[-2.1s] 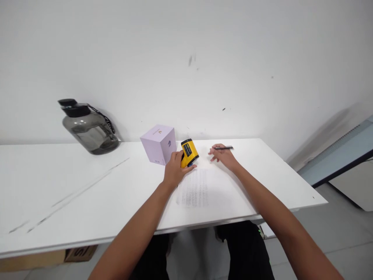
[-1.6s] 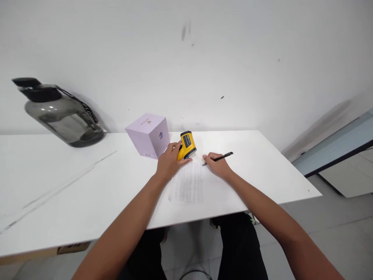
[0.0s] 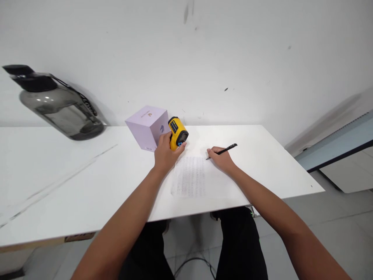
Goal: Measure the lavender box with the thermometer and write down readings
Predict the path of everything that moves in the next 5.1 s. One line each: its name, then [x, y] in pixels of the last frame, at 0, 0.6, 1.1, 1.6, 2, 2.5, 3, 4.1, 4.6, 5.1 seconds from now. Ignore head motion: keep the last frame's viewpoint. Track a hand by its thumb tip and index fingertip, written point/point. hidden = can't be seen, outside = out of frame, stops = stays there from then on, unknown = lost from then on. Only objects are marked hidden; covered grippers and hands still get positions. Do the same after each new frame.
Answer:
yellow infrared thermometer: [178, 132] [177, 132] [176, 132] [175, 132] [175, 132] [175, 131] [176, 130] [172, 132] [189, 138] [184, 142]
lavender box: [147, 128] [147, 128] [147, 128] [147, 128] [147, 128] [147, 128] [147, 128] [147, 128] [149, 126] [162, 132]
black pen: [222, 151] [223, 151] [226, 148] [226, 149] [225, 150] [226, 150] [228, 153] [210, 141] stops
left hand: [184, 143]/[174, 132] [183, 143]/[173, 131] [181, 142]/[172, 132] [179, 144]/[172, 133] [179, 145]/[172, 132] [178, 144]/[171, 131] [178, 141]/[172, 130] [173, 141]/[176, 134] [163, 137]/[130, 129] [167, 139]/[156, 135]
right hand: [208, 150]/[213, 158] [208, 150]/[216, 158] [210, 143]/[212, 152] [210, 143]/[210, 152] [209, 144]/[210, 153] [212, 142]/[209, 151] [214, 142]/[212, 150] [183, 167]/[179, 144] [179, 148]/[184, 145] [174, 154]/[179, 149]

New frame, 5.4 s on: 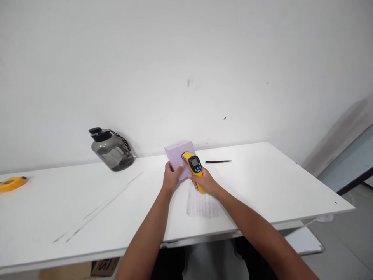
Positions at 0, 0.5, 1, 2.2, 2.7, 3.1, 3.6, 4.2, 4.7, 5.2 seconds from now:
yellow infrared thermometer: [194, 165] [193, 166] [193, 166] [200, 158] [198, 159] [199, 159] [198, 159] [198, 159] [198, 159] [196, 161]
left hand: [182, 164]/[176, 161] [183, 165]/[176, 160] [183, 165]/[175, 161] [181, 162]/[167, 160] [182, 163]/[167, 160] [183, 164]/[167, 159] [184, 165]/[167, 159] [185, 165]/[168, 160] [185, 165]/[169, 160] [191, 172]/[174, 156]
right hand: [188, 177]/[190, 172] [187, 179]/[191, 173] [187, 178]/[190, 173] [193, 168]/[197, 165] [192, 170]/[197, 166] [193, 169]/[197, 166] [192, 169]/[197, 165] [192, 170]/[197, 166] [192, 170]/[196, 166] [188, 176]/[196, 158]

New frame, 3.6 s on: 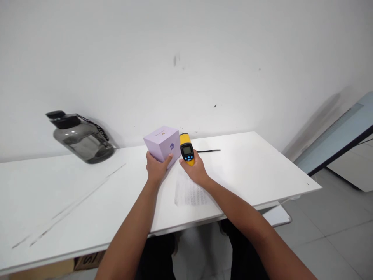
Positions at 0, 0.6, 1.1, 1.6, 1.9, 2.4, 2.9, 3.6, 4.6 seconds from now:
yellow infrared thermometer: [186, 149] [187, 149] [187, 149] [184, 151] [173, 151] [177, 151] [182, 151] stops
black pen: [208, 151] [208, 151] [208, 151] [208, 151] [208, 151] [205, 150] [222, 166] [216, 161] [217, 161]
left hand: [172, 155]/[152, 150] [173, 155]/[153, 150] [173, 156]/[154, 151] [179, 162]/[159, 146] [182, 160]/[180, 150] [185, 160]/[182, 155] [189, 162]/[184, 155] [192, 163]/[184, 154] [193, 163]/[185, 155]
right hand: [180, 160]/[185, 155] [180, 160]/[185, 156] [180, 160]/[184, 156] [176, 167]/[184, 148] [177, 171]/[176, 148] [211, 149]/[209, 149] [206, 157]/[210, 159] [203, 161]/[208, 169] [204, 161]/[209, 169]

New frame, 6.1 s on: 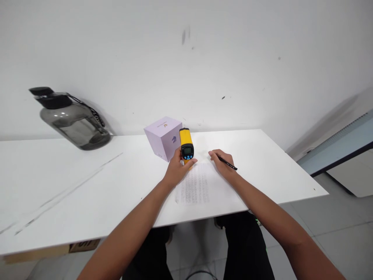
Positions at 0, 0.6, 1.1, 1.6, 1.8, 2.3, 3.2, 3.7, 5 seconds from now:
yellow infrared thermometer: [186, 145] [186, 144] [183, 145] [184, 146] [184, 147] [185, 147] [193, 142] [195, 142] [197, 142]
black pen: [224, 161] [207, 150] [212, 151] stops
left hand: [195, 159]/[187, 148] [194, 158]/[188, 147] [172, 146]/[146, 137] [173, 146]/[158, 142] stops
right hand: [210, 152]/[210, 156] [218, 152]/[218, 144] [177, 156]/[182, 141] unknown

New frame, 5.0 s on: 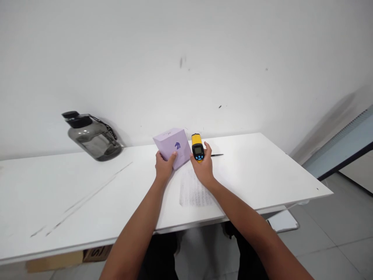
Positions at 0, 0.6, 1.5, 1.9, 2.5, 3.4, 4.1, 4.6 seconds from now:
yellow infrared thermometer: [198, 148] [186, 150] stops
lavender box: [173, 147] [165, 144] stops
black pen: [216, 155] [216, 155] [206, 152] [222, 163] [218, 164] stops
left hand: [175, 152]/[165, 150] [172, 153]/[155, 146] [193, 163]/[184, 160] [191, 161]/[183, 155] stops
right hand: [191, 155]/[203, 142] [184, 161]/[188, 145] [212, 153]/[213, 156] [215, 154]/[213, 161] [204, 164]/[210, 172] [206, 166]/[211, 171] stops

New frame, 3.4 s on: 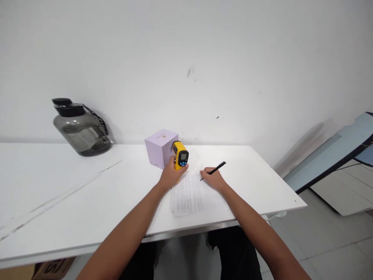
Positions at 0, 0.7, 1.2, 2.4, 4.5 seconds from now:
yellow infrared thermometer: [181, 155] [180, 155] [180, 155] [181, 157] [185, 162]
lavender box: [161, 148] [161, 148] [161, 148] [161, 148] [172, 154]
black pen: [213, 170] [214, 170] [214, 169] [214, 159] [214, 159]
left hand: [187, 164]/[180, 161] [187, 164]/[179, 162] [187, 164]/[180, 162] [186, 177]/[181, 157] [174, 164]/[164, 158]
right hand: [200, 172]/[205, 178] [201, 171]/[206, 178] [201, 170]/[206, 178] [175, 165]/[176, 166] [179, 167]/[190, 150]

